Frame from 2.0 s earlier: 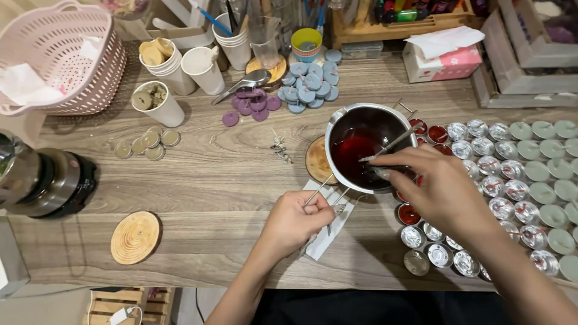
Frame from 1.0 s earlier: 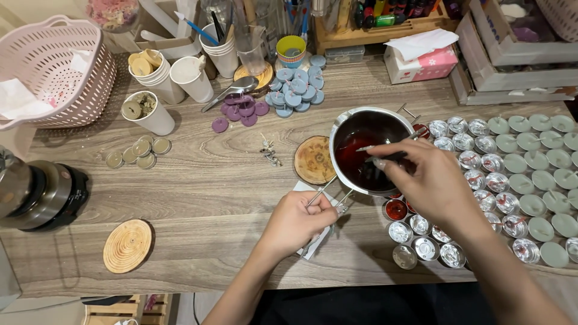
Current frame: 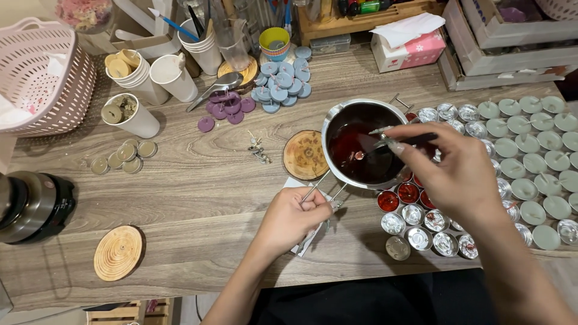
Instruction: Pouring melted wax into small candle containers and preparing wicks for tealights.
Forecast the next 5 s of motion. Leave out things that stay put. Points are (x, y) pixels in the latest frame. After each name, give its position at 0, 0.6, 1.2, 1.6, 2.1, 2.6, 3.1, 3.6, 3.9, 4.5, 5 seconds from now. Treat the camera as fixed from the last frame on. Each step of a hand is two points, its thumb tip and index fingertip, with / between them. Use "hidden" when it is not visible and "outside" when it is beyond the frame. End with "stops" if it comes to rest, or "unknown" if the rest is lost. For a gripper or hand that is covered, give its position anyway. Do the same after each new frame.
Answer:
steel melting pot: (367, 144) (377, 145) (370, 140) (370, 141) (371, 144) (371, 146) (358, 152) (345, 143) (347, 142) (344, 143) (342, 144)
black tweezers: (405, 142) (499, 187) (466, 221) (507, 205) (402, 154) (413, 145) (471, 183) (447, 214) (457, 213) (471, 170) (389, 162)
metal stirring spoon: (397, 132) (400, 141) (397, 135) (396, 135) (399, 136) (397, 143) (381, 148) (368, 138) stops
small wick with metal tab: (359, 155) (434, 183) (420, 214) stops
small wick with metal tab: hidden hidden hidden hidden (367, 167) (368, 158) (402, 187) (398, 219) stops
left hand: (329, 210)/(325, 218) (334, 208)/(329, 214) (329, 206)/(323, 213) (328, 207)/(323, 215) (333, 211)/(325, 219) (331, 211)/(324, 220) (321, 214)/(317, 222) (313, 206)/(308, 216) (313, 207)/(308, 217) (315, 205)/(308, 218) (318, 205)/(308, 221)
right hand: (401, 151)/(391, 133) (489, 189)/(492, 171) (467, 225)/(464, 209) (502, 208)/(506, 192) (397, 160)/(390, 142) (409, 147)/(407, 131) (469, 182)/(469, 164) (448, 216)/(444, 202) (458, 216)/(453, 198) (486, 170)/(476, 160) (388, 169)/(375, 153)

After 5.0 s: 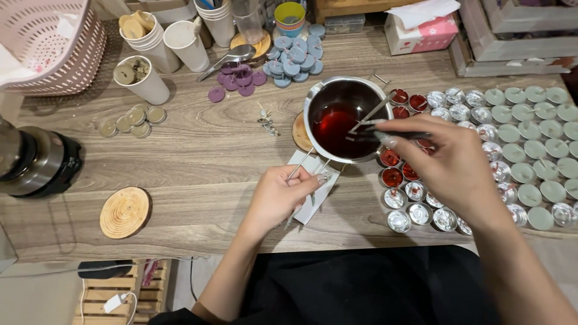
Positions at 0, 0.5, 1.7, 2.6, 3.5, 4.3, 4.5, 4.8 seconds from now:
steel melting pot: (348, 119) (350, 118) (356, 121) (361, 122) (372, 127) (370, 120) stops
black tweezers: (393, 135) (367, 131) (383, 116) (377, 98) (514, 157) (496, 236) (497, 238) (496, 242)
metal stirring spoon: (373, 112) (378, 108) (369, 130) (377, 132) (399, 134) (398, 129) stops
small wick with metal tab: hidden hidden hidden (342, 117) (448, 157) (446, 221) stops
left hand: (320, 178)/(309, 193) (318, 179)/(311, 191) (321, 184)/(315, 195) (325, 186)/(319, 196) (328, 189)/(321, 197) (324, 184)/(318, 192) stops
right hand: (391, 143)/(380, 127) (359, 140)/(350, 126) (373, 126)/(367, 113) (369, 107)/(365, 94) (504, 158)/(509, 141) (498, 242)/(498, 223) (496, 241)/(498, 226) (495, 245)/(496, 229)

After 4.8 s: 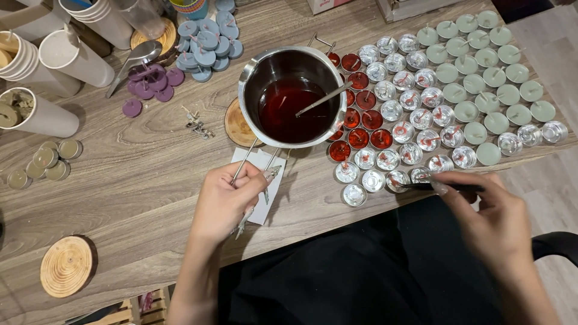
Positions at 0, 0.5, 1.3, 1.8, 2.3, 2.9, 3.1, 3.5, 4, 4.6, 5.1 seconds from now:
steel melting pot: (293, 97) (294, 95) (288, 92) (285, 91) (284, 97) (282, 97) (282, 98) (280, 98) (286, 98) (284, 94) (280, 97)
black tweezers: (443, 187) (450, 164) (439, 179) (447, 173) (398, 97) (314, 92) (302, 94) (308, 85) (418, 110) (406, 166) (417, 147)
metal stirring spoon: (324, 99) (326, 96) (320, 93) (317, 93) (312, 96) (297, 105) (299, 106) (298, 104) (314, 100) (314, 95) (309, 98)
small wick with metal tab: hidden hidden hidden hidden hidden hidden (277, 115) (268, 103) (372, 124) (371, 176) (370, 176)
right hand: (442, 190)/(440, 174) (450, 169)/(447, 155) (439, 186)/(430, 169) (446, 181)/(442, 162) (415, 101)/(406, 88) (311, 103)/(298, 88) (294, 105)/(280, 92) (310, 96)/(297, 85) (420, 114)/(407, 103) (397, 173)/(389, 158) (415, 156)/(405, 143)

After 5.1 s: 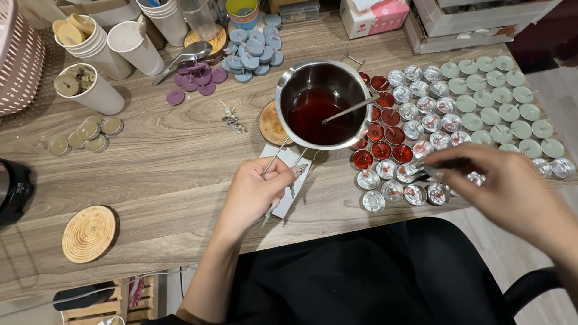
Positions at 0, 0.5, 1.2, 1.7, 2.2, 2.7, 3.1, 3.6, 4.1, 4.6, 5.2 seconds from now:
steel melting pot: (324, 105) (330, 105) (340, 105) (336, 105) (335, 106) (333, 106) (332, 106) (330, 107) (330, 105) (330, 107) (321, 107)
black tweezers: (441, 169) (459, 186) (434, 212) (423, 210) (427, 226) (427, 225) (422, 216) (413, 222) (428, 223) (469, 164) (327, 124)
metal stirring spoon: (350, 109) (357, 110) (368, 112) (364, 112) (364, 112) (360, 113) (361, 111) (356, 111) (356, 111) (353, 113) (339, 118)
right hand: (438, 176)/(429, 164) (457, 195)/(460, 177) (432, 213)/(435, 202) (425, 215)/(429, 207) (428, 229)/(433, 220) (427, 230)/(431, 221) (423, 222)/(427, 214) (416, 230)/(419, 220) (428, 228)/(436, 214) (476, 173)/(494, 161) (318, 125)/(313, 114)

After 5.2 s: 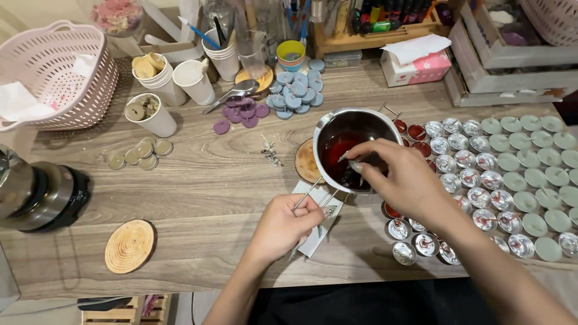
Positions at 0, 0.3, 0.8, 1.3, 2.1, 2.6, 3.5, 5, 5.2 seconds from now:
steel melting pot: (359, 151) (357, 150) (361, 152) (359, 151) (359, 151) (348, 146) (322, 119) (305, 119) (305, 119)
black tweezers: (363, 167) (372, 150) (383, 159) (386, 148) (480, 237) (449, 260) (454, 171) (339, 109) (347, 111)
metal stirring spoon: (375, 162) (368, 163) (372, 164) (377, 152) (385, 157) (374, 151) (339, 117) (323, 123) (323, 123)
small wick with metal tab: hidden hidden hidden (352, 168) (429, 232) (412, 251) (398, 231) hidden hidden
left hand: (321, 215)/(316, 223) (320, 216)/(316, 224) (322, 217)/(318, 225) (322, 215)/(317, 224) (321, 211)/(314, 221) (314, 209)/(308, 220) (290, 173)/(284, 182) (258, 147)/(213, 111) (221, 161)/(229, 149)
right hand: (355, 168)/(350, 156) (373, 155)/(365, 142) (377, 166)/(365, 150) (378, 158)/(374, 147) (478, 240)/(481, 216) (451, 266)/(451, 243) (460, 177)/(467, 167) (361, 122)/(356, 118) (364, 118)/(357, 112)

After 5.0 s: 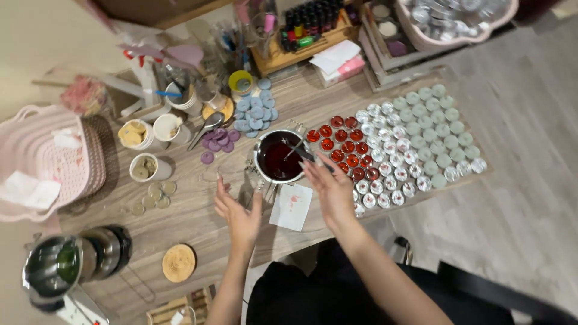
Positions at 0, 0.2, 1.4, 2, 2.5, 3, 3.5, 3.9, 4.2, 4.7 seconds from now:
black tweezers: (304, 155) (310, 157) (312, 182) (287, 179) (267, 176) (258, 178) (256, 179) (260, 182) (263, 186) (264, 189)
wax-stained white tissue: (291, 207) (291, 207) (300, 202) (256, 176) (239, 159) (239, 154) (241, 157) (248, 151) (251, 156) (250, 160)
left hand: (259, 192)/(221, 177) (237, 208)/(240, 199) (295, 223)/(284, 215) (250, 200)/(256, 195) (235, 187)/(244, 181) (206, 181)/(236, 170) (207, 188)/(237, 174) (229, 182)/(239, 173) (235, 184)/(237, 168) (240, 182)/(241, 170)
right hand: (320, 165)/(317, 155) (322, 163)/(317, 153) (328, 185)/(323, 180) (301, 185)/(294, 174) (284, 181)/(278, 171) (271, 189)/(267, 175) (270, 187)/(265, 178) (271, 189)/(266, 183) (272, 190)/(267, 186) (273, 194)/(268, 187)

